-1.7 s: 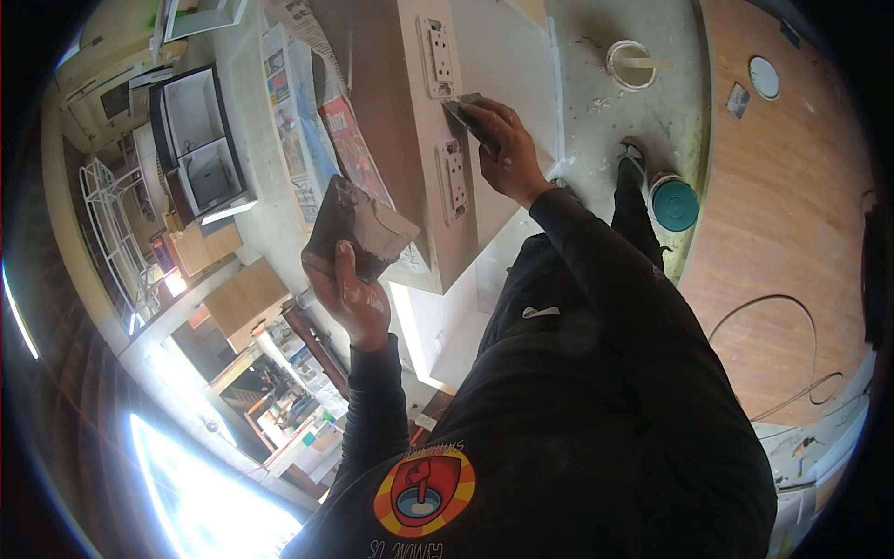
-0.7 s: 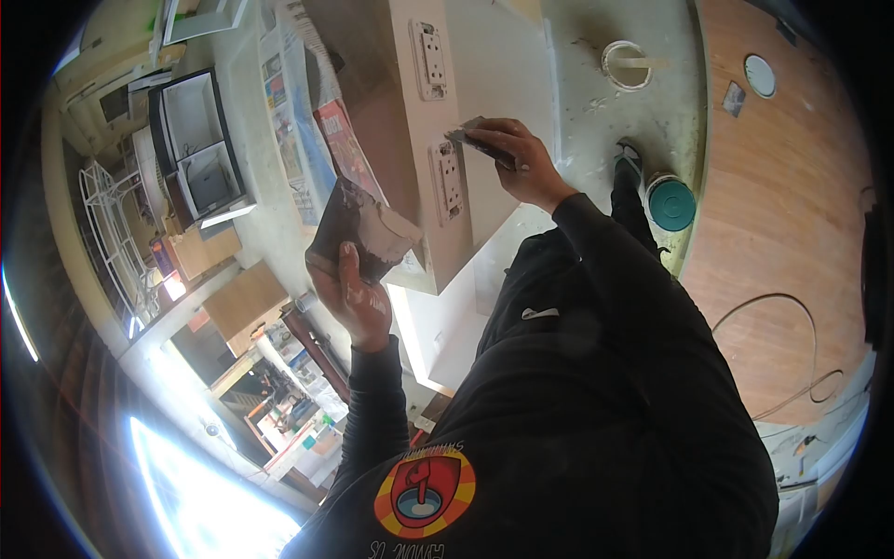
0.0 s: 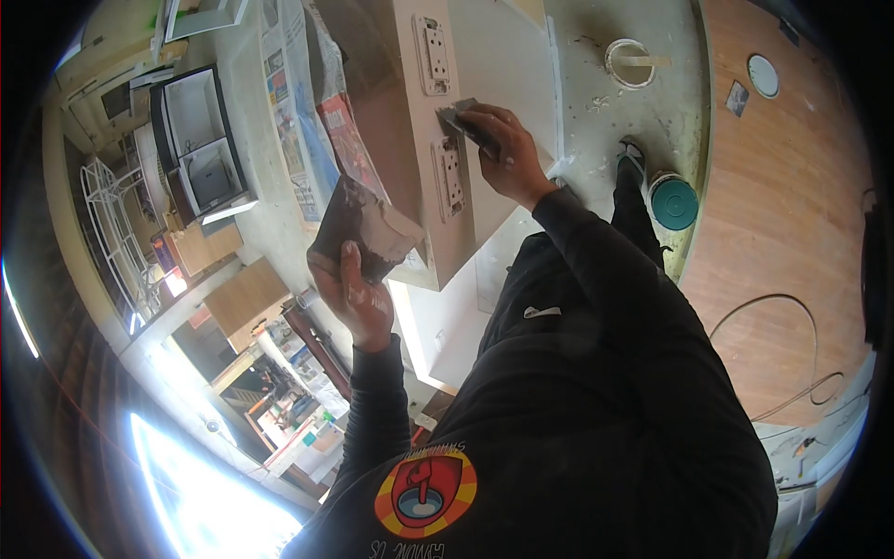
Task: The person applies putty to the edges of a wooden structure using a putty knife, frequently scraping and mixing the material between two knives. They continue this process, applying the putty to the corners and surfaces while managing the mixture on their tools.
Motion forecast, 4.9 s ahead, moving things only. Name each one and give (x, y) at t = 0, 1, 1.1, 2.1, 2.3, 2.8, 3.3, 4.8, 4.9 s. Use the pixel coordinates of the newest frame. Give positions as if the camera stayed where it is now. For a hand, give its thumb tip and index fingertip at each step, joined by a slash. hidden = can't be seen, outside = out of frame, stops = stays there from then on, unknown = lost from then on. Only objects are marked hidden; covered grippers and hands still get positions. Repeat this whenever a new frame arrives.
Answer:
wide metal putty knife: (363, 235) (367, 235) (346, 242) (452, 44) outside (374, 20) (557, 77) (691, 203) (711, 243)
smaller metal putty knife: (467, 123) (557, 192) (542, 184) outside outside outside outside (660, 145) (630, 86)
left hand: (357, 252)/(332, 229) (350, 255)/(345, 235) (339, 256)/(331, 245) (424, 74)/(413, 68) outside (361, 34)/(346, 55) (557, 87)/(535, 113) (703, 210)/(694, 229) (719, 238)/(712, 252)
right hand: (488, 141)/(466, 115) (560, 207)/(534, 179) (559, 199)/(538, 163) outside outside unknown

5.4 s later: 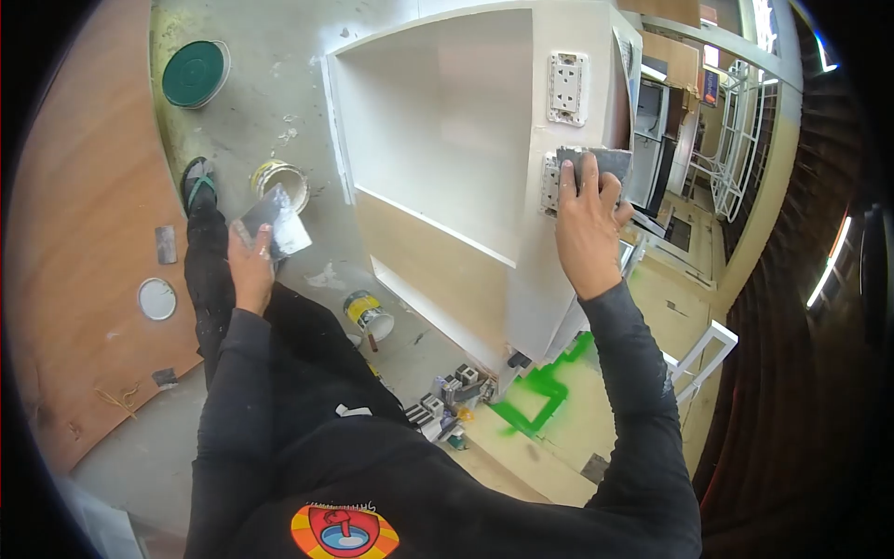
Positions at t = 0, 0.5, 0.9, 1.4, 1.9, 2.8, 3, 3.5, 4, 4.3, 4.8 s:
wide metal putty knife: (272, 228) (262, 227) (262, 228) (262, 228) (265, 228) (266, 228) (266, 228) (266, 229) (266, 230) (268, 228) (314, 205)
smaller metal putty knife: (594, 170) (591, 152) (589, 157) (596, 151) (590, 156) (587, 158) (578, 150) (570, 148) (567, 145) (538, 165) (494, 214)
right hand: (578, 209)/(575, 168) (569, 181)/(574, 146) (569, 185)/(572, 152) (576, 180)/(580, 145) (569, 186)/(574, 151) (565, 185)/(570, 154) (557, 179)/(562, 146) (548, 175)/(554, 144) (547, 173)/(551, 142) (521, 202)/(516, 164) (488, 254)/(472, 215)

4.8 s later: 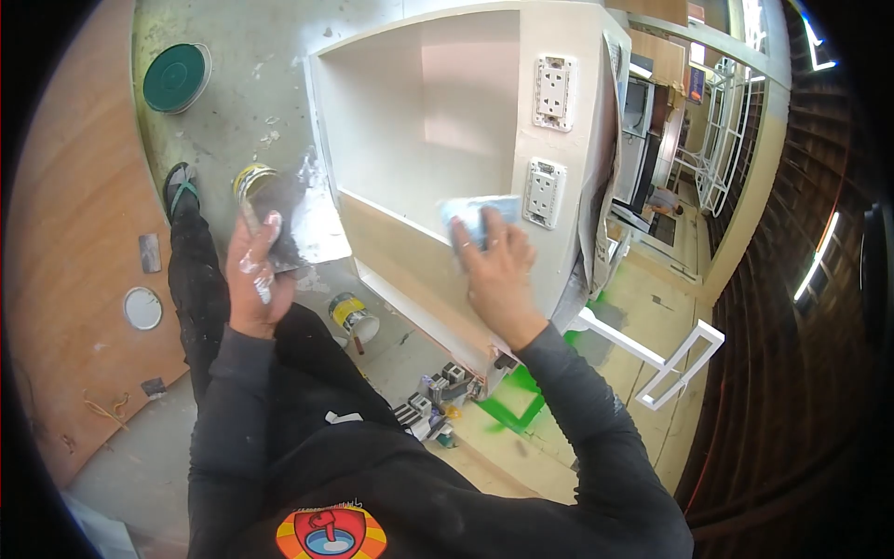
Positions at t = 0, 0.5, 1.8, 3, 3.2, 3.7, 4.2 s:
wide metal putty knife: (296, 218) (283, 224) (276, 228) (649, 88) (651, 64) (707, 75) (628, 69)
smaller metal putty knife: (479, 222) (567, 159) (549, 169) (521, 257) (536, 226) (537, 193) (512, 179)
left hand: (276, 219)/(278, 189) (264, 226)/(265, 200) (258, 232)/(259, 208) (672, 76)/(660, 49) (672, 47)/(660, 36) (722, 69)/(715, 66) (633, 63)/(634, 72)
right hand: (473, 262)/(456, 225) (549, 188)/(554, 153) (529, 196)/(536, 163) (546, 286)/(531, 240) (554, 264)/(544, 214) (545, 230)/(538, 192) (514, 162)/(530, 180)

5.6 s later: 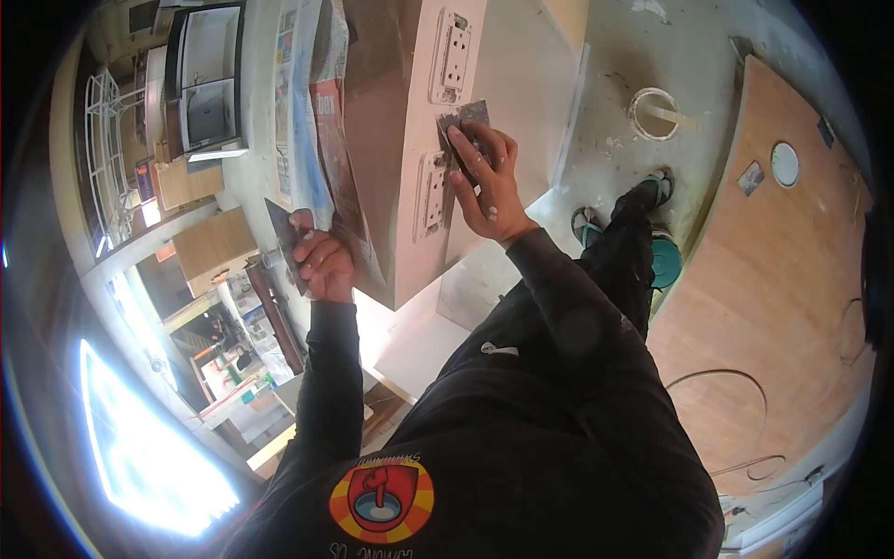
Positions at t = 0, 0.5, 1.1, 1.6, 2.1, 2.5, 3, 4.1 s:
wide metal putty knife: (288, 243) (286, 244) (365, 237) (362, 224) (356, 230) (358, 236) (358, 243) (365, 249)
smaller metal putty knife: (465, 136) (477, 135) (487, 210) (497, 151) (463, 139) (462, 134) (473, 130) (481, 135)
left hand: (295, 234)/(292, 218) (296, 234)/(291, 219) (331, 240)/(341, 197) (335, 235)/(327, 194) (335, 244)/(329, 205) (337, 248)/(333, 208) (338, 254)/(337, 215) (346, 260)/(341, 222)
right hand: (457, 172)/(450, 133) (481, 177)/(462, 143) (507, 280)/(481, 236) (502, 190)/(489, 152) (459, 173)/(459, 132) (456, 171)/(452, 131) (481, 173)/(461, 142) (476, 170)/(471, 135)

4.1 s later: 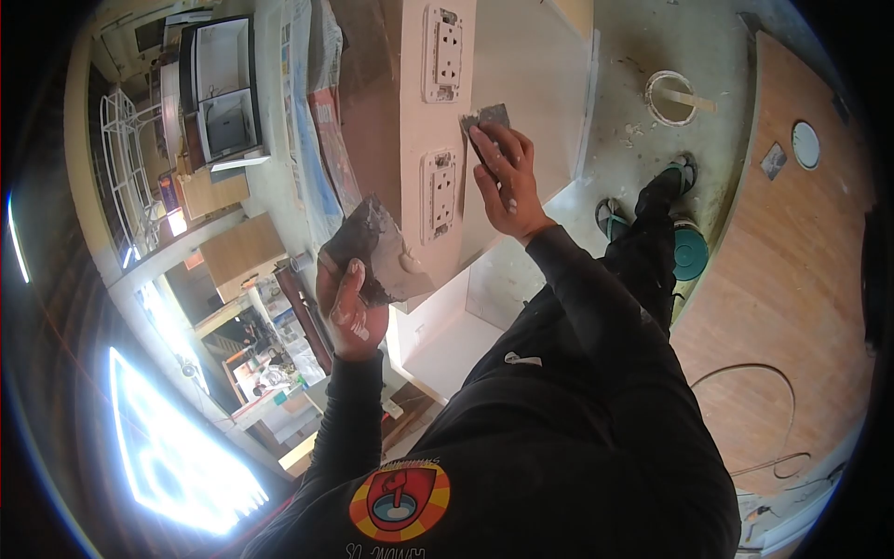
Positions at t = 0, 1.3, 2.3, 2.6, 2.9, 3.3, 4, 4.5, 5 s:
wide metal putty knife: (374, 253) (378, 260) (269, 235) (323, 216) (343, 209) (348, 213) (349, 213) (354, 213) (357, 213)
smaller metal putty knife: (486, 131) (445, 219) (439, 279) (463, 214) (454, 196) (455, 196) (414, 212) (461, 195) (457, 194)
left hand: (356, 265)/(350, 228) (359, 268)/(352, 229) (262, 257)/(250, 239) (306, 234)/(308, 209) (321, 225)/(332, 208) (328, 223)/(336, 206) (337, 225)/(338, 208) stops
right hand: (484, 167)/(475, 132) (477, 271)/(442, 235) (453, 299)/(437, 276) (477, 196)/(481, 216) (461, 179)/(473, 203) (456, 177)/(473, 190) (417, 216)/(422, 202) (460, 176)/(473, 196) (458, 173)/(468, 196)

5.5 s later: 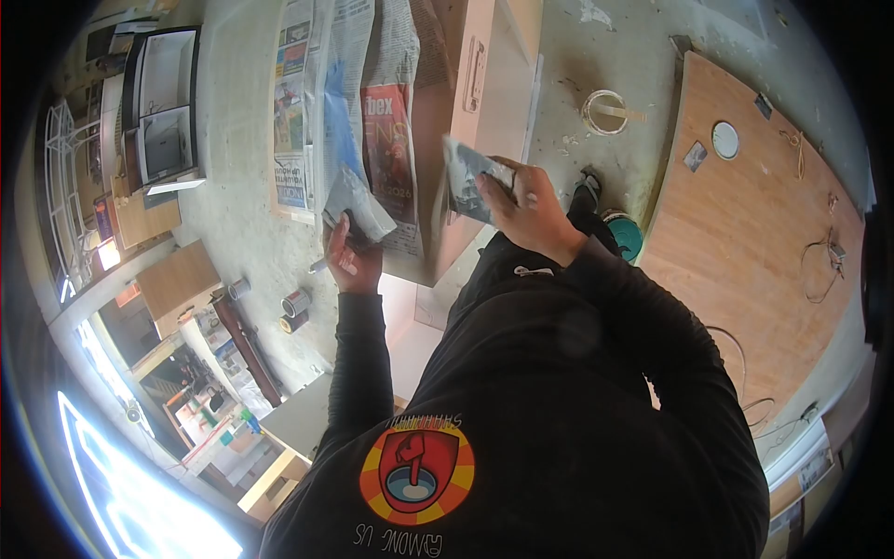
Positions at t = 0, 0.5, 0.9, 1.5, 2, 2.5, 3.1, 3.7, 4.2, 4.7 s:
wide metal putty knife: (356, 208) (401, 224) (417, 209) (439, 137) (358, 176) (347, 195) stops
smaller metal putty knife: (478, 182) (441, 228) (512, 200) (522, 151) (546, 31) outside (493, 16) (490, 30) (492, 34) (494, 2)
left hand: (340, 221)/(340, 202) (384, 235)/(399, 210) (402, 222)/(392, 195) (429, 150)/(401, 122) (339, 182)/(341, 163) (360, 191)/(349, 192) (348, 195)/(348, 189) (363, 198)/(351, 197) (351, 193)/(351, 190) (355, 202)/(348, 195)
right hand: (483, 178)/(480, 173) (488, 259)/(446, 234) (547, 228)/(504, 197) (557, 196)/(509, 177) (552, 60)/(540, 10) (493, 13)/outside (513, 34)/outside (511, 47)/(491, 5) (515, 50)/(484, 11) (506, 23)/outside

